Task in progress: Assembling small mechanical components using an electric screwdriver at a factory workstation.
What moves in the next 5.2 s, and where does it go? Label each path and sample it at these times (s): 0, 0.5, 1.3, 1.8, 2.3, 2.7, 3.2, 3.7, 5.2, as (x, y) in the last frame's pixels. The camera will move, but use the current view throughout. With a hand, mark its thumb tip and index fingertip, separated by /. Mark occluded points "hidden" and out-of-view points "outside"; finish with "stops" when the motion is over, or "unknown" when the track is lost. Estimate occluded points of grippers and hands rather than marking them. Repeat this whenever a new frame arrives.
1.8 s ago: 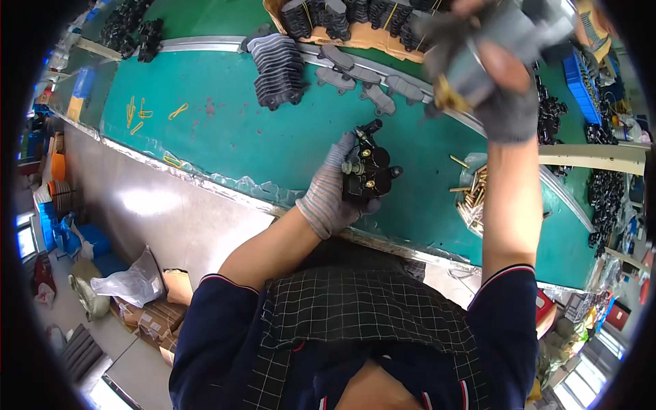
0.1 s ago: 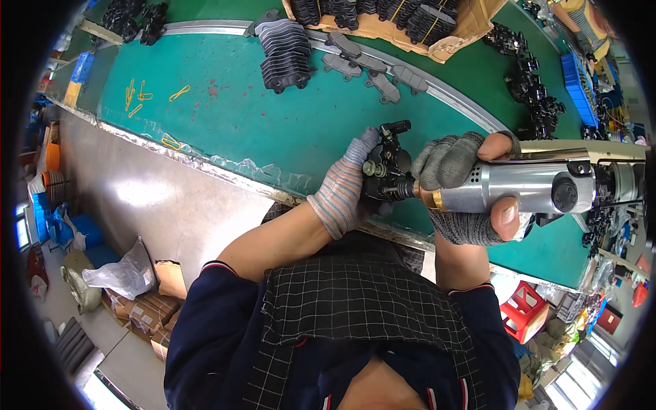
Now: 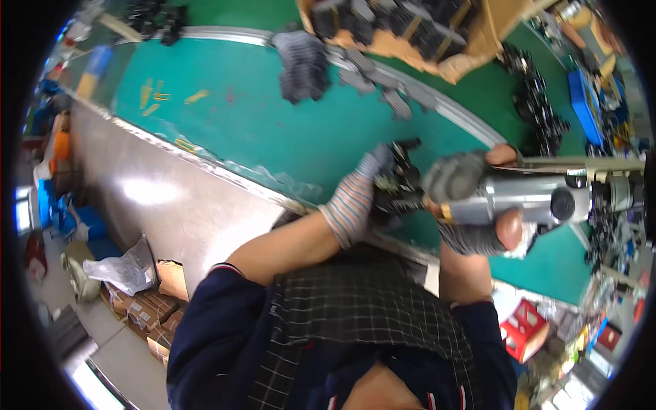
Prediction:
silver electric screwdriver: (507, 199) (537, 80) stops
black brake caliper: (398, 182) (206, 69) hidden hidden hidden hidden hidden hidden hidden
black brake caliper: hidden hidden (492, 126) (382, 174) (391, 186) (391, 186) (402, 162) (404, 151) (413, 129)
gray brake pad: (420, 95) (420, 95) (420, 95) (420, 95) (438, 122) (441, 122) (450, 159) (394, 200) hidden
gray brake pad: (357, 81) (357, 81) (357, 81) (357, 81) (393, 103) (425, 126) (448, 156) (389, 198) hidden
left hand: (380, 140)/(409, 161) (201, 64)/(209, 56) (395, 164)/(400, 148) (388, 193)/(384, 148) (377, 95)/(384, 82) (428, 128)/(428, 125) (398, 187)/(406, 145) (372, 204)/(380, 182) (405, 143)/(408, 105)
right hand: (526, 231)/(498, 140) (507, 137)/(512, 127) (481, 127)/(501, 123) (433, 131)/(443, 123) (435, 135)/(446, 119) (430, 135)/(425, 126) (444, 168)/(454, 153) (398, 213)/(403, 194) (405, 198)/(401, 188)

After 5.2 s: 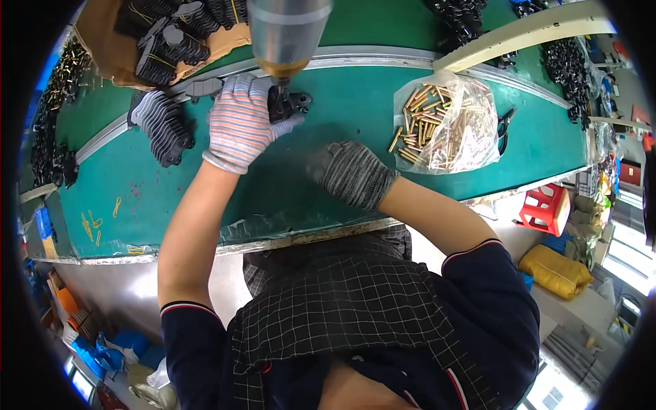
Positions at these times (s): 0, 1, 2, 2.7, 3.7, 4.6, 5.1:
silver electric screwdriver: (287, 31) (287, 31) outside (393, 58) (390, 63) (395, 123) (395, 125)
black brake caliper: (285, 102) (293, 175) (266, 172) (284, 176) (297, 169) stops
left hand: (286, 123)/(261, 86) (260, 164)/(289, 150) (227, 146)/(262, 138) (235, 146)/(288, 146) (254, 142)/(297, 142) (244, 137)/(293, 133) (245, 137)/(299, 129)
right hand: (321, 175)/(311, 167) (318, 181)/(302, 169) outside (288, 129)/(244, 40) (303, 125)/(278, 58) (365, 206)/(287, 88) (361, 195)/(298, 83)

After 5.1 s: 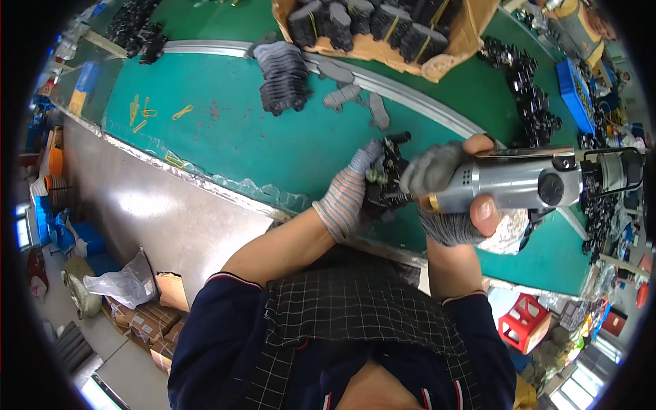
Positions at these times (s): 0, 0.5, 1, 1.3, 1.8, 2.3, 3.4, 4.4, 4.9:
silver electric screwdriver: (507, 184) (501, 103) (500, 15) stops
black brake caliper: (387, 179) (355, 157) (155, 25) hidden hidden hidden hidden hidden hidden
black brake caliper: hidden hidden hidden hidden (482, 120) (376, 164) (372, 148) (366, 171) (397, 178)
left hand: (372, 135)/(402, 155) (329, 114)/(361, 130) (175, 21)/(181, 6) (259, 40)/(263, 26) (386, 152)/(400, 119) (376, 188)/(372, 151) (355, 161)/(359, 128) (345, 190)/(340, 165) (363, 187)/(363, 170)
right hand: (488, 209)/(472, 133) (487, 119)/(465, 44) (438, 128)/(447, 111) (512, 120)/(531, 113) (480, 112)/(483, 108) (376, 170)/(383, 149) (378, 153)/(392, 135) (382, 185)/(372, 145) (390, 127)/(400, 108)

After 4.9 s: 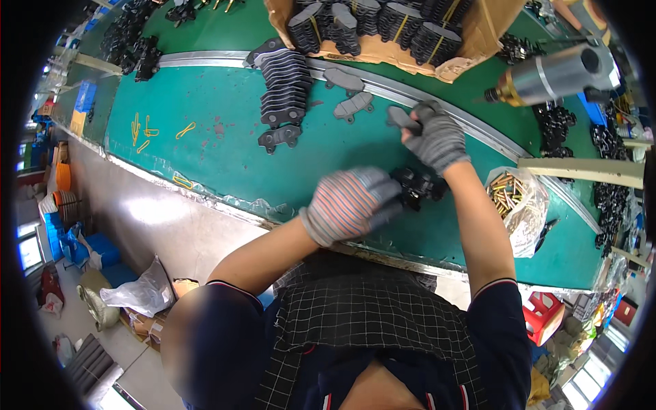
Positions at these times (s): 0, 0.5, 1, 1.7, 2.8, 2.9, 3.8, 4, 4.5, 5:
black brake caliper: (418, 186) (418, 186) (418, 186) (418, 186) (418, 186) (416, 174) (408, 207) (407, 215) (394, 210) (393, 197)
gray brake pad: (402, 119) (405, 126) (411, 141) (402, 236) (419, 205) hidden hidden hidden hidden hidden
gray brake pad: (279, 137) (279, 134) (400, 139) (395, 233) (415, 202) hidden hidden hidden hidden hidden
brass pin bolt: hidden hidden hidden hidden hidden hidden (479, 199) (439, 216) (405, 206) (405, 206)
brass pin bolt: hidden hidden hidden hidden hidden hidden (486, 172) (450, 190) (417, 215) (401, 220)
left hand: (381, 198)/(381, 181) (283, 151)/(273, 134) (395, 147)/(398, 130) (382, 227)/(387, 205) (390, 197)/(403, 185) (407, 201)/(423, 194) (404, 171)/(420, 187) (401, 175)/(421, 189) (386, 177)/(405, 190) (386, 162)/(406, 169)
right hand: (406, 130)/(416, 109) (412, 137)/(414, 120) (407, 146)/(409, 129) (404, 239)/(413, 221) (412, 210)/(423, 199) (414, 202)/(422, 191) (477, 195)/(481, 189) (437, 216)/(445, 210) (421, 234)/(416, 226) (415, 225)/(422, 209)

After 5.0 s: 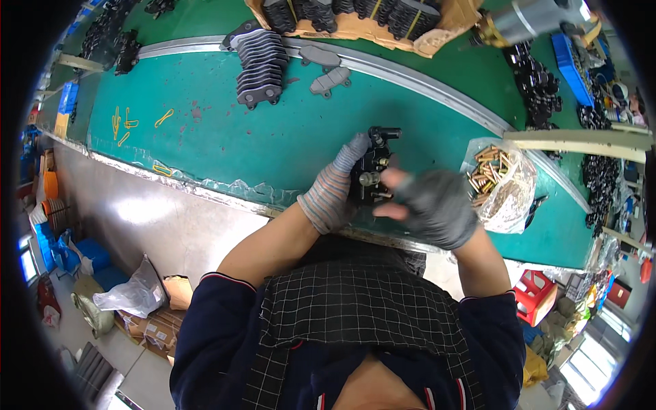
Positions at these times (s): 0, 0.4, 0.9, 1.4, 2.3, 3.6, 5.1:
silver electric screwdriver: (528, 18) (523, 42) (491, 127) (518, 149) (517, 183) outside outside
black brake caliper: (373, 172) (368, 159) (378, 173) (384, 178) (383, 168) (309, 142) hidden
brass pin bolt: (382, 195) (367, 178) hidden hidden hidden hidden hidden
left hand: (363, 134)/(385, 143) (342, 120)/(371, 137) (352, 120)/(387, 140) (365, 125)/(398, 147) (356, 124)/(386, 145) (310, 150)/(302, 120) (449, 76)/(458, 54)
right hand: (397, 199)/(404, 182) (531, 34)/outside (477, 136)/(435, 41) (503, 160)/(478, 66) (510, 225)/(481, 93) (480, 75)/(490, 68) (461, 53)/(469, 38)

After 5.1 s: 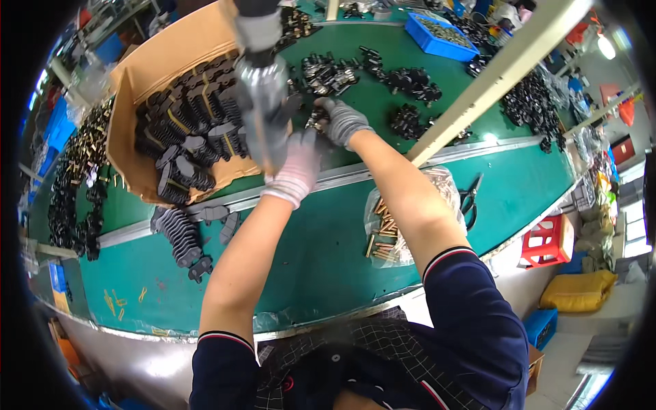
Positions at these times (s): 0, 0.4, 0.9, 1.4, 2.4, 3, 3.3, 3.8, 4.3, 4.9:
black brake caliper: hidden (301, 191) (297, 268) (297, 268) hidden (301, 253) (300, 250) (300, 250) (310, 264) (321, 279)
black brake caliper: (320, 119) (322, 158) (261, 233) stops
gray brake pad: (230, 228) (230, 228) (230, 228) (242, 241) (230, 275) (354, 246) (304, 290) (309, 270) hidden hidden
gray brake pad: (200, 269) (200, 269) (200, 269) (200, 269) (226, 281) (347, 250) (300, 296) (304, 277) hidden hidden
left hand: (318, 155)/(314, 131) (293, 199)/(287, 182) (252, 268)/(245, 253) (244, 246)/(229, 236) (221, 283)/(220, 272) (303, 274)/(282, 239) (300, 298)/(286, 276) (295, 285)/(287, 269) (303, 249)/(307, 232) (324, 285)/(310, 261)
right hand: (321, 124)/(321, 103) (334, 148)/(325, 129) (300, 204)/(294, 189) (308, 247)/(308, 233) (242, 271)/(231, 256) (356, 258)/(357, 241) (326, 288)/(318, 275) (328, 273)/(323, 258) (316, 243)/(313, 229) (379, 231)/(375, 225)

